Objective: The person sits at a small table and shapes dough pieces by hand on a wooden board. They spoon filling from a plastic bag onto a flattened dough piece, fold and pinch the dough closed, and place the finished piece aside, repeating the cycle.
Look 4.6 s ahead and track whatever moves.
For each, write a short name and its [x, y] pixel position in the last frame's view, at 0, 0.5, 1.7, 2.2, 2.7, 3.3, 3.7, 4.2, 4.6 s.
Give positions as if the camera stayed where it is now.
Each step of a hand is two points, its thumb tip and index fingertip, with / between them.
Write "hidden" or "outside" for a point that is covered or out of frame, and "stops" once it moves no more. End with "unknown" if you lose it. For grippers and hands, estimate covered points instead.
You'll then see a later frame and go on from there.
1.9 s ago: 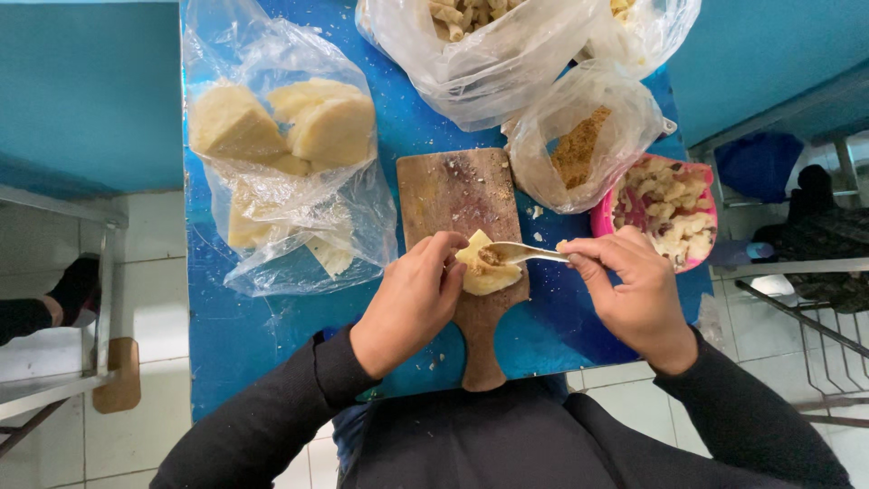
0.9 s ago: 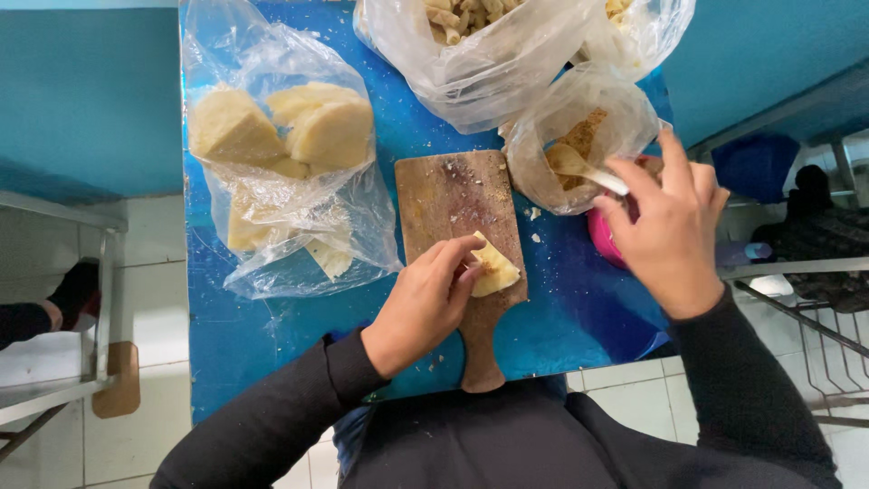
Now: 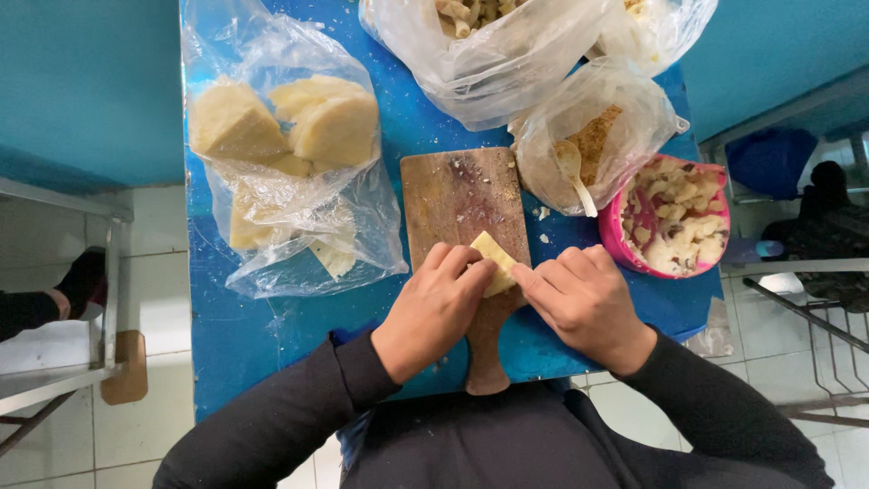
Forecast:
pale yellow triangular dough wrapper: [493, 262] [488, 259] [485, 251] [488, 249] [486, 248] [487, 246] [484, 240] stops
left hand: [473, 293]/[490, 269] [478, 278]/[479, 268] [479, 275]/[469, 271] [475, 260]/[479, 254] [468, 265]/[472, 257] [464, 268]/[472, 260] [462, 268]/[475, 252] [461, 266]/[473, 250] [466, 263]/[478, 241]
right hand: [527, 288]/[514, 266] [503, 280]/[505, 260] [493, 266]/[502, 267] [500, 259]/[501, 253] [498, 261]/[500, 257] [500, 265]/[495, 256] [503, 255]/[493, 244] [498, 253]/[489, 241] [496, 250]/[486, 234]

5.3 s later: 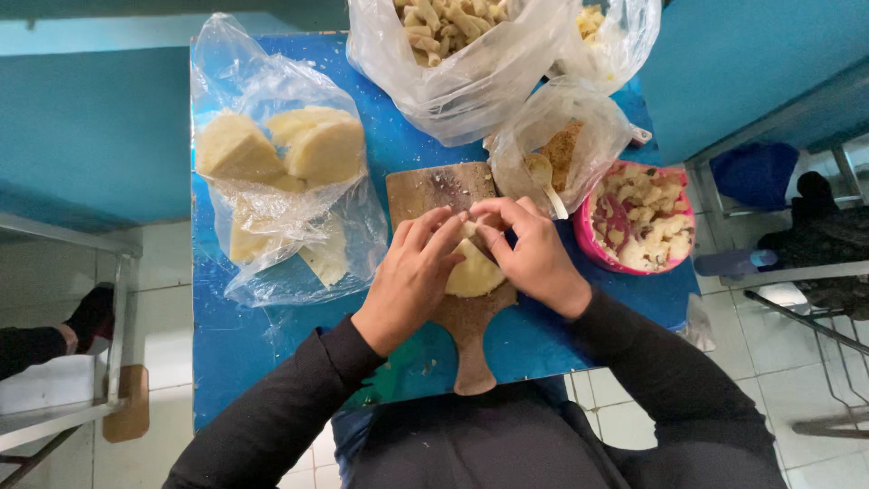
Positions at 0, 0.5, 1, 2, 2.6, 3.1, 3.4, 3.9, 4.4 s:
left hand: [455, 261]/[461, 217] [457, 252]/[462, 233] [457, 235]/[458, 219] [463, 45]/outside [426, 320]/[416, 262] [472, 277]/[475, 234] [453, 243]/[450, 211] [449, 247]/[445, 226] [449, 248]/[444, 230]
right hand: [480, 231]/[474, 210] [469, 249]/[468, 237] [475, 245]/[475, 222] [473, 244]/[468, 202] [544, 188]/[553, 161] [670, 195]/[660, 173] [570, 251]/[592, 226] [577, 255]/[601, 227] [590, 260]/[611, 241]

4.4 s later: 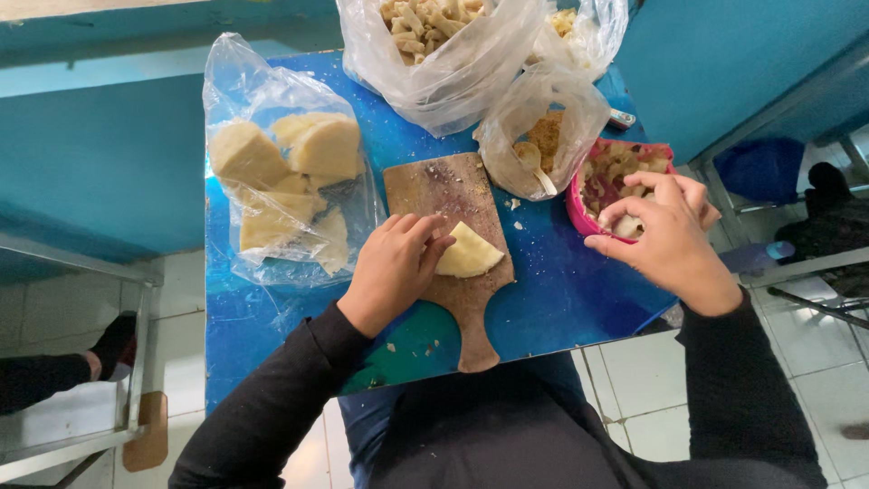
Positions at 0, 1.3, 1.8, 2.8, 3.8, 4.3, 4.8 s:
left hand: [450, 241]/[444, 225] [445, 261]/[432, 255] [443, 259]/[431, 254] [446, 260]/[433, 255] [438, 265]/[429, 260] stops
right hand: [592, 250]/[612, 230] [514, 237]/[471, 213] [509, 245]/[464, 225] [510, 251]/[469, 236] [511, 285]/[464, 266] [514, 279]/[465, 265] [509, 257]/[490, 248]

